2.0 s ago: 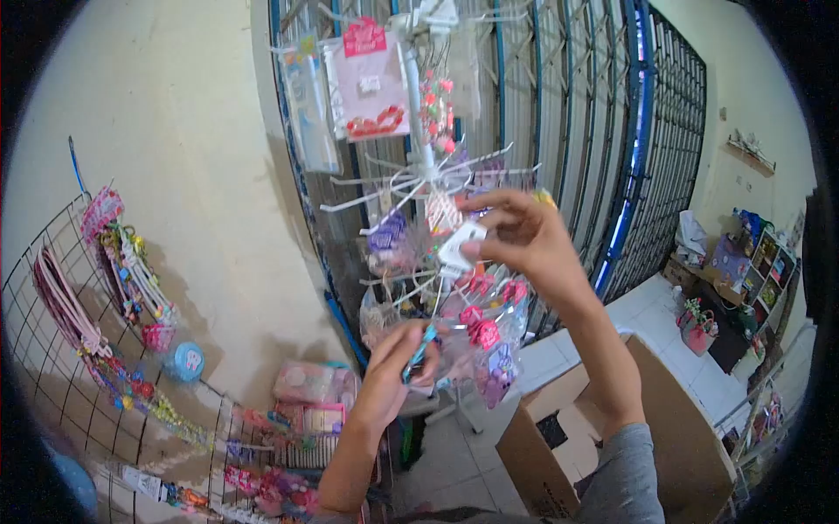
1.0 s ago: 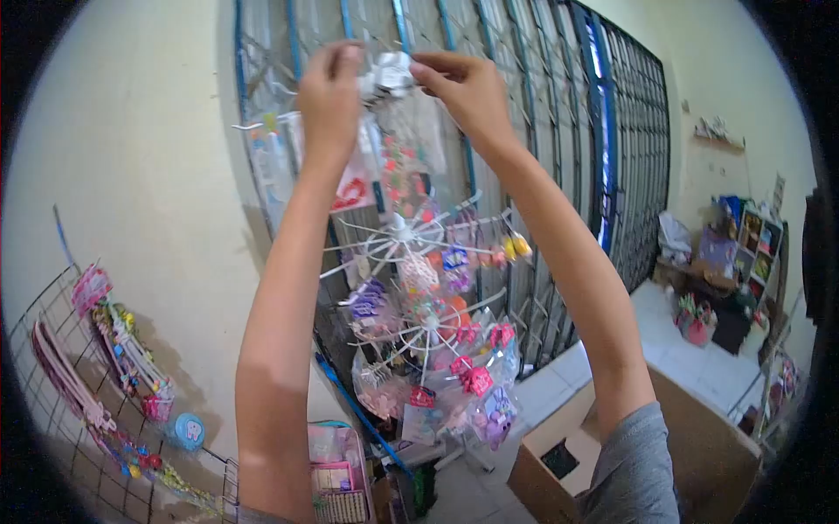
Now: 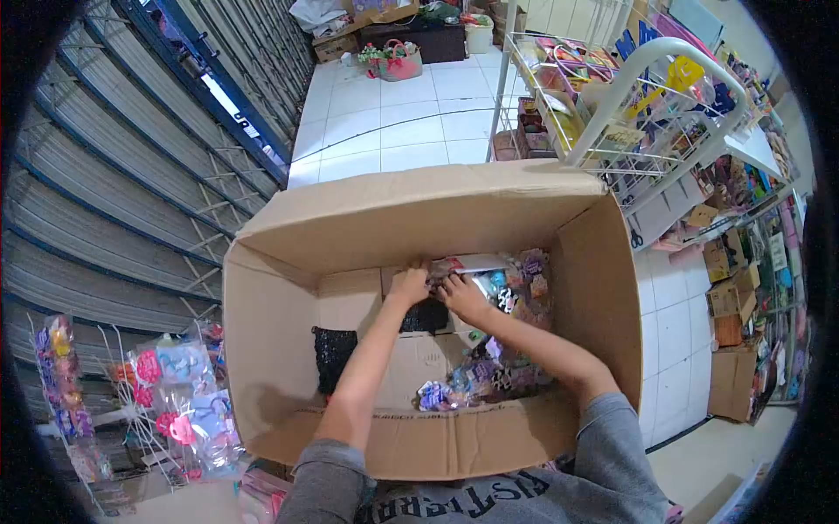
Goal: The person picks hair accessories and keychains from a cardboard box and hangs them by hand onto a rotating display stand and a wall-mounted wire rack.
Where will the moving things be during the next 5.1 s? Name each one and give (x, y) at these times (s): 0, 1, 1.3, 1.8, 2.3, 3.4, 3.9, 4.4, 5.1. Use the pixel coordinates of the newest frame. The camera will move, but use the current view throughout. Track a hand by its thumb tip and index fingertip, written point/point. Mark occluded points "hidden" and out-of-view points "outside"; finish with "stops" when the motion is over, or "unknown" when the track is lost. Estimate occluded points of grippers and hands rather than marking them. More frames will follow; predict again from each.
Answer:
packet of orange hair ties: (448, 278) (374, 296) (225, 411) hidden hidden (78, 464) hidden hidden hidden
purple-topped packet of pale hair accessories: (427, 279) (311, 311) (216, 417) outside hidden hidden hidden hidden hidden
left hand: (424, 290)/(423, 271) (303, 305)/(322, 302) (207, 430)/(220, 401) outside unknown
right hand: (451, 299)/(446, 290) (400, 260)/(402, 252) (257, 332)/(254, 311) (130, 503)/(121, 494) (97, 462)/(100, 459) (65, 413)/(64, 401) (73, 426)/(69, 415) (109, 495)/(104, 488) (57, 421)/(56, 410)

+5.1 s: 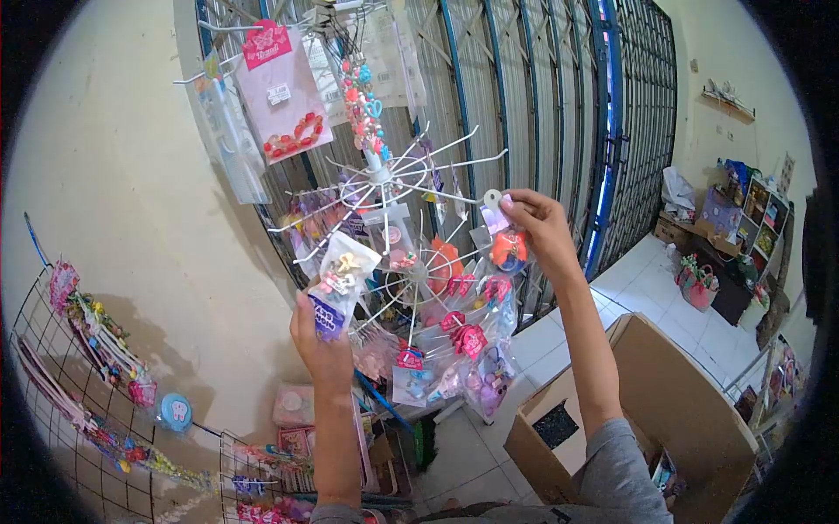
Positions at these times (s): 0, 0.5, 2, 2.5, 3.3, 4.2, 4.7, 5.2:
packet of orange hair ties: (505, 240) (507, 235) (439, 197) stops
purple-topped packet of pale hair accessories: (340, 284) (340, 288) (399, 370) (546, 283) (485, 246) (470, 227) hidden hidden
left hand: (304, 298)/(323, 282) (295, 296)/(322, 277) (383, 360)/(379, 363) (392, 251)/(383, 234) (346, 261)/(331, 245) (423, 257)/(400, 234) (521, 225)/(492, 204) (616, 438)/(613, 432)
right hand: (506, 205)/(499, 200) (492, 204)/(484, 198) (413, 361)/(410, 323) (541, 296)/(542, 283) (486, 240)/(477, 243) (509, 254)/(517, 238) (641, 469)/(642, 457) (623, 464)/(639, 440)

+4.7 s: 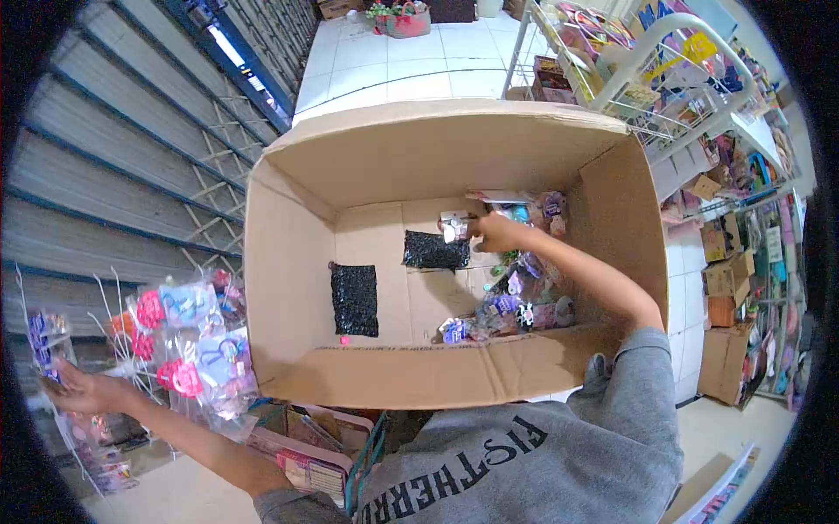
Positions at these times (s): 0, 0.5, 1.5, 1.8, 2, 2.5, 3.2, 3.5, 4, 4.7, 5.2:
clear jewelry packet with white header: (455, 227) (450, 230) (447, 246) (446, 205) (430, 305) (268, 392) hidden hidden hidden hidden hidden
packet with orange bead strap: hidden hidden (447, 290) (394, 276) (334, 318) (177, 440) outside outside outside outside outside
left hand: (55, 359)/(45, 372) (413, 251)/(405, 246) (446, 293)/(448, 284) (379, 281)/(388, 272) (310, 314)/(330, 277) (175, 437)/(186, 366) outside outside outside outside outside
right hand: (479, 249)/(468, 235) (462, 243)/(450, 210) (449, 243)/(447, 237) (446, 207)/(436, 206) (441, 320)/(411, 315) (248, 440)/(235, 423) unknown

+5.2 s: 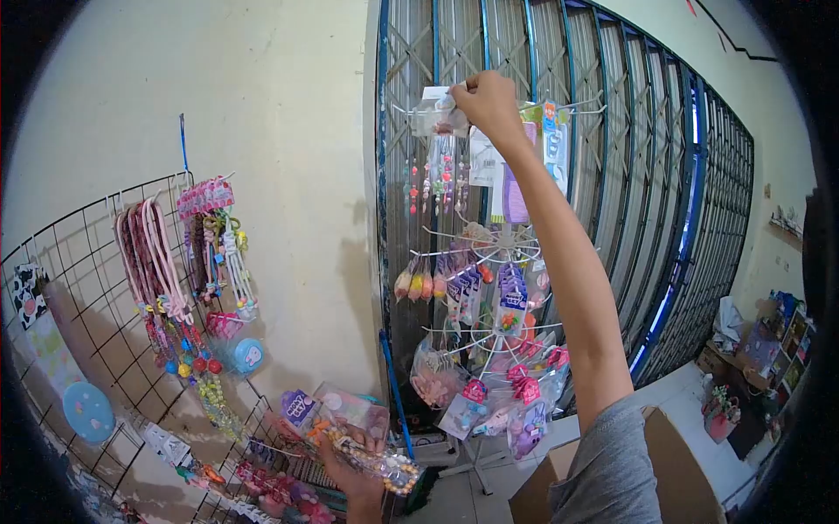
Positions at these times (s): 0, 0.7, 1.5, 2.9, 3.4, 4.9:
clear jewelry packet with white header: (439, 113) (428, 142) stops
packet with orange bead strap: (357, 448) (366, 442) (292, 452) (242, 420) (221, 401) (221, 401)
packet with black and white bead strap: hidden hidden (274, 464) (266, 512) (277, 466) hidden
left hand: (312, 434)/(340, 421) (345, 431)/(373, 421) (258, 473)/(274, 459) (247, 510)/(253, 499) (264, 483)/(266, 474) (671, 444)/(679, 435)
right hand: (456, 89)/(465, 98) (494, 104)/(501, 103) (285, 404)/(289, 403) (225, 377)/(225, 376) (256, 461)/(254, 459) (656, 491)/(658, 484)

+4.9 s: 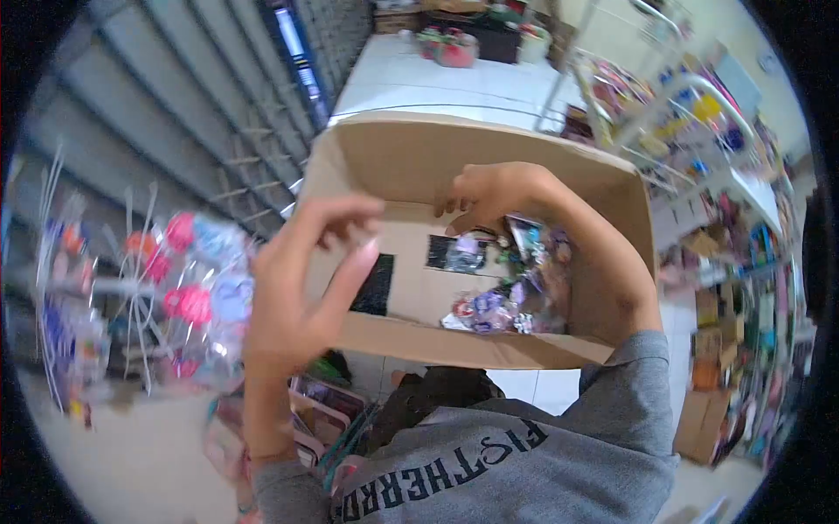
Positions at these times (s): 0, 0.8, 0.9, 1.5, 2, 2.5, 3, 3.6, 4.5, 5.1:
black cord keychain with green bell: hidden (474, 240) (474, 238) (509, 150) (88, 410) hidden hidden hidden hidden hidden
packet of blue hair ties: (465, 253) (466, 260) (466, 260) (475, 222) (205, 455) outside outside outside (181, 442) (193, 374)
left hand: (364, 247)/(364, 208) (462, 263)/(446, 245) (461, 260)/(450, 245) (456, 213)/(456, 209) (195, 483)/(188, 474) outside outside outside (192, 454)/(183, 441) (118, 416)/(105, 417)
right hand: (451, 235)/(442, 213) (489, 242)/(486, 233) (490, 239)/(488, 232) (511, 146)/(501, 157) (66, 405)/(107, 424) unknown

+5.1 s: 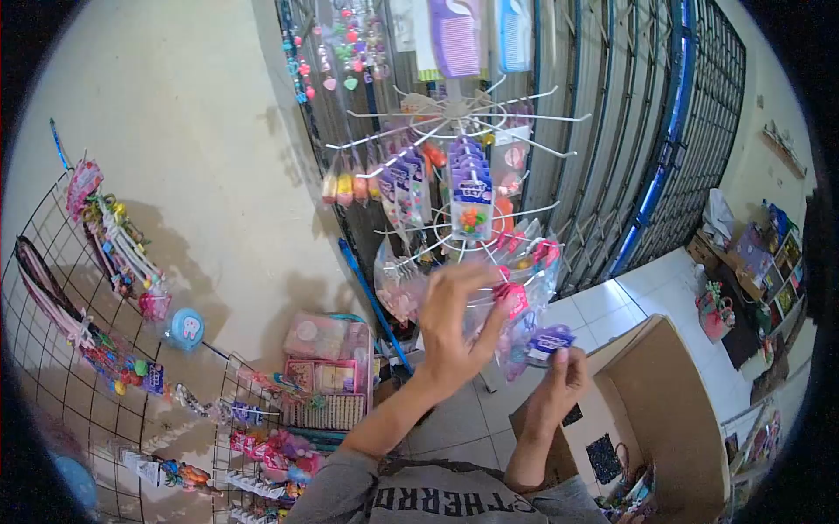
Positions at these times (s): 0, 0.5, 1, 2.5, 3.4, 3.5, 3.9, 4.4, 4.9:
white rotating display stand: (455, 121) (457, 114) (457, 117) (457, 119) (450, 123) (447, 120) (439, 114) (411, 106) (411, 106)
packet of blue hair ties: (540, 347) (568, 353) (564, 357) (555, 276) (564, 194) (568, 195) (545, 188) stops
left hand: (504, 296)/(492, 278) (467, 197)/(445, 182) (393, 182)/(368, 178) (436, 184)/(427, 163) (375, 150)/(372, 143) (375, 149)/(376, 141) (370, 148)/(370, 143) (662, 361)/(669, 351) (587, 475)/(593, 471)
right hand: (558, 351)/(552, 353) (590, 356)/(580, 360) (583, 360)/(574, 366) (571, 269)/(563, 272) (579, 184)/(570, 188) (582, 189)/(573, 193) (565, 184)/(558, 190) (681, 352)/(683, 346) (615, 481)/(615, 474)

